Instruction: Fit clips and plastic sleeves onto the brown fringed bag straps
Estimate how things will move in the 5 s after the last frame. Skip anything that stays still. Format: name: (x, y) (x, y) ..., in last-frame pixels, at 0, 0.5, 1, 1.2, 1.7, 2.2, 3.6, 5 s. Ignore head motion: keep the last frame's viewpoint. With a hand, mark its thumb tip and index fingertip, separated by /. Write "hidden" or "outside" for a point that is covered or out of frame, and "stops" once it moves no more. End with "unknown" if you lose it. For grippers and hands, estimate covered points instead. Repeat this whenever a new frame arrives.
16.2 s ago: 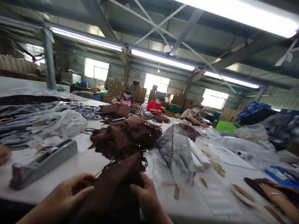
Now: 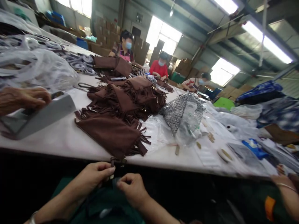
small clear plastic sleeve: (116, 182) (115, 183) (115, 184) (115, 184) (115, 184) (116, 181) (108, 173) (107, 166)
right hand: (118, 183)/(117, 186) (117, 186)/(115, 187) (116, 187)/(114, 189) (116, 188)/(114, 190) (117, 187)/(115, 189) (116, 184)/(114, 186) (111, 172)/(108, 178) (119, 168)/(115, 165)

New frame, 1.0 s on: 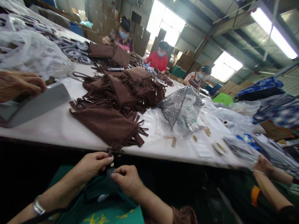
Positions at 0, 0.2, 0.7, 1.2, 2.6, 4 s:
small clear plastic sleeve: (111, 173) (110, 173) (111, 173) (112, 170) (104, 162) (102, 156)
right hand: (112, 176)/(110, 177) (112, 176)/(110, 178) (112, 176)/(111, 178) (111, 172)/(110, 175) (107, 162)/(104, 167) (115, 158)/(111, 155)

